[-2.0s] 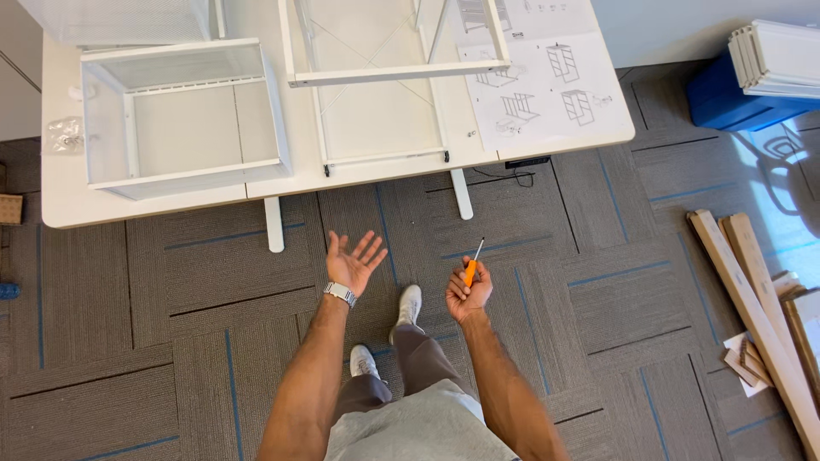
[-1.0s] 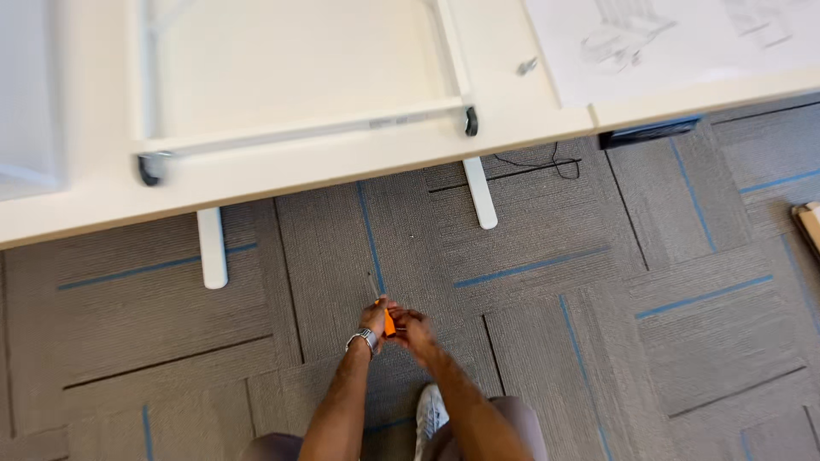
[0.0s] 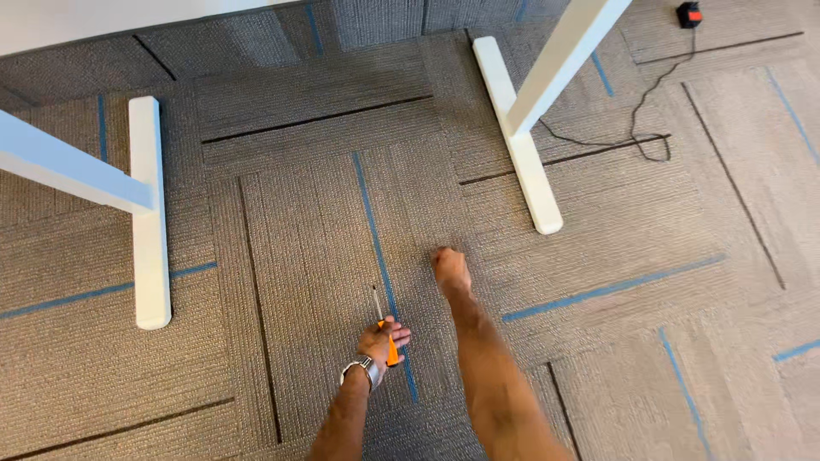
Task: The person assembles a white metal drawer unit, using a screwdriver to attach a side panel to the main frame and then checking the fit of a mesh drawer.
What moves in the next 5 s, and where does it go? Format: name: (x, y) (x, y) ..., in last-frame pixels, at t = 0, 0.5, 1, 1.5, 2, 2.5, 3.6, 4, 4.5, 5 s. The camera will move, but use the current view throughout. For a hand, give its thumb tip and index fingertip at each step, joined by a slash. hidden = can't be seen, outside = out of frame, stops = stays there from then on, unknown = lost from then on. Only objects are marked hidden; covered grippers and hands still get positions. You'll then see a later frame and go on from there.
orange-handled screwdriver: (387, 334) (413, 379) outside outside outside outside hidden hidden hidden hidden
small metal screw: (439, 248) (552, 457) hidden hidden hidden hidden hidden hidden hidden hidden
left hand: (390, 316)/(400, 323) (426, 353)/(437, 361) outside unknown
right hand: (443, 263)/(441, 265) (444, 309)/(436, 314) unknown

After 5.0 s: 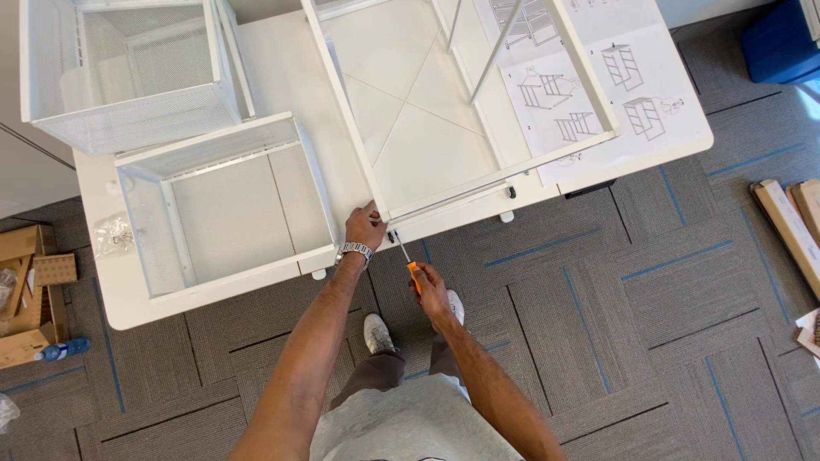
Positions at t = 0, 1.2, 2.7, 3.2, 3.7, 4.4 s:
left hand: (388, 222)/(375, 200) (386, 222)/(377, 200) (381, 217)/(376, 217) (382, 222)/(377, 226) stops
right hand: (416, 266)/(408, 266) (404, 269)/(407, 266) (406, 270)/(397, 275) (409, 264)/(391, 280) (406, 272)/(414, 259) (397, 276)/(408, 276)

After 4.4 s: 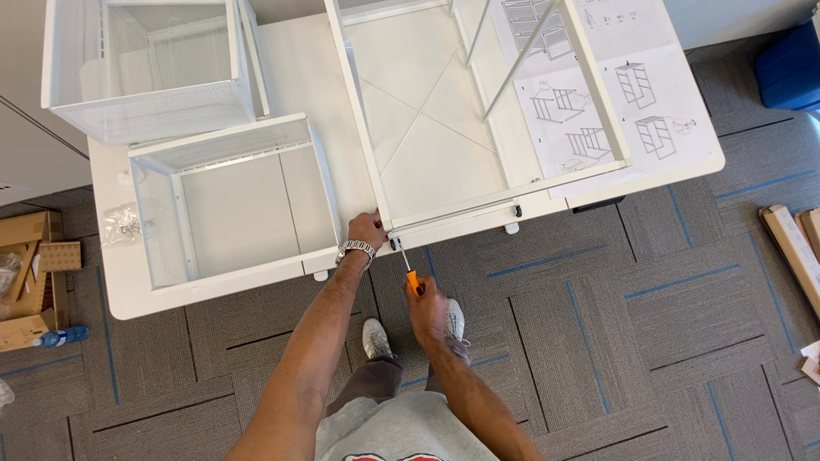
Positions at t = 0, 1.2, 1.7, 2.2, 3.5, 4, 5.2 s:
left hand: (387, 226)/(382, 231) (388, 219)/(389, 216) (389, 219)/(388, 212) (389, 221)/(390, 224) (390, 222)/(387, 212) stops

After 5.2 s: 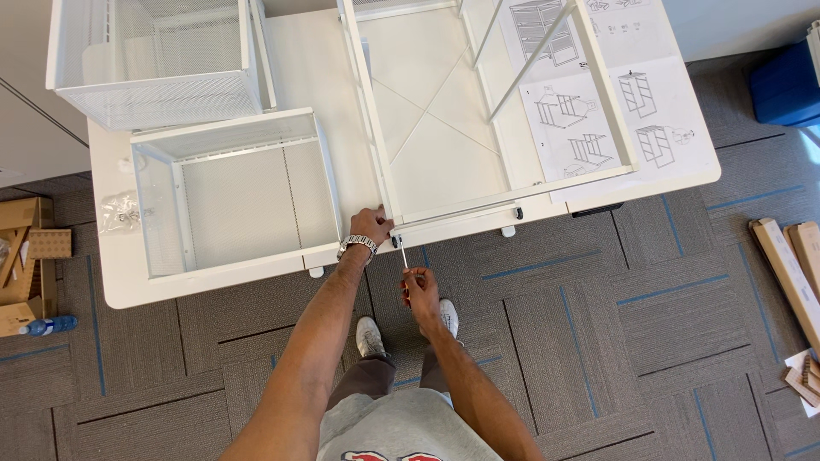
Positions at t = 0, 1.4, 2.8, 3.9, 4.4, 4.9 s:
orange-handled screwdriver: (407, 271) (412, 273) (546, 209) (579, 189) (576, 191) (580, 197)
left hand: (392, 221)/(385, 208) (392, 221)/(384, 206) (390, 220)/(378, 208) (388, 224)/(377, 209) (389, 220)/(378, 208) (379, 219)/(362, 207)
right hand: (404, 268)/(408, 273) (411, 271)/(412, 275) (544, 205)/(547, 210) (566, 193)/(577, 192) (571, 188)/(572, 192) (586, 182)/(571, 193)

